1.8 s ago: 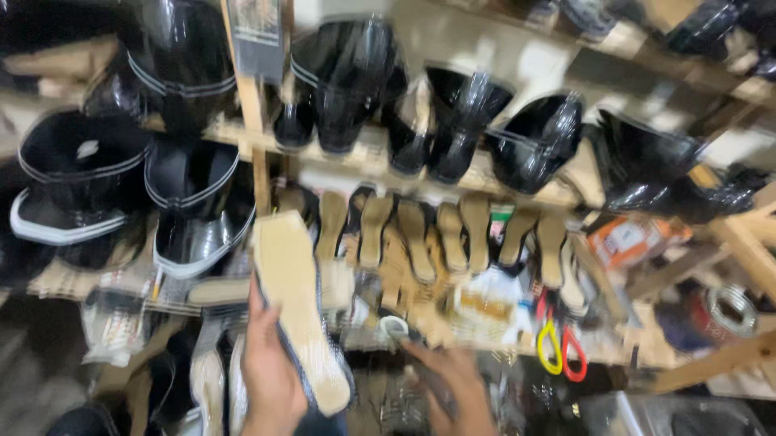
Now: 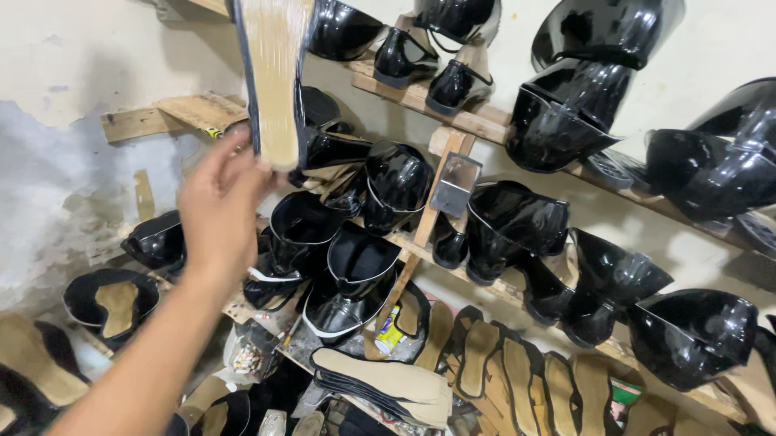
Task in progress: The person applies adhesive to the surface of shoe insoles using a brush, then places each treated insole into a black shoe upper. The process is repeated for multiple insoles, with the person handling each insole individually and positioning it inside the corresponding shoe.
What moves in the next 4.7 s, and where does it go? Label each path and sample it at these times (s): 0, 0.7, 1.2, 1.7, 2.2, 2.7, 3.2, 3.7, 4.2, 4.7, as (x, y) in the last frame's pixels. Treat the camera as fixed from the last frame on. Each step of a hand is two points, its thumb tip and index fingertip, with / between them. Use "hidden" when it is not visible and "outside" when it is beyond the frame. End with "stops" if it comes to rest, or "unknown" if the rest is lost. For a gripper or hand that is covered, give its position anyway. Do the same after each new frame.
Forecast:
tan insole with black edge: (382, 375) (382, 375) (382, 375) (395, 378) (406, 391) outside outside outside outside outside

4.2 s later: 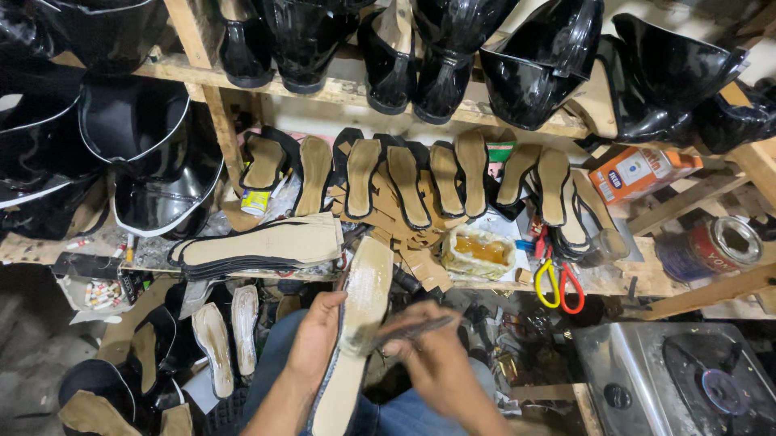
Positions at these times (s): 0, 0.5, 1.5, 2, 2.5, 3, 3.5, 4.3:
tan insole with black edge: (353, 335) (348, 326) (339, 307) (314, 281) (305, 276) (346, 314) (360, 326) (425, 331)
dark-handled glue brush: (404, 331) (406, 331) (392, 358) (433, 316) (394, 394) (415, 304) (426, 266) (653, 211)
left hand: (342, 293)/(376, 288) (332, 283)/(365, 275) (310, 266)/(331, 252) (282, 252)/(291, 216) (268, 245)/(276, 212) (320, 270)/(339, 229) (346, 305)/(372, 270) (416, 277)/(405, 233)
right hand: (391, 348)/(389, 338) (399, 334)/(400, 325) (390, 372)/(372, 358) (420, 327)/(408, 306) (377, 393)/(373, 376) (400, 315)/(397, 305) (411, 273)/(408, 257) (619, 220)/(616, 201)

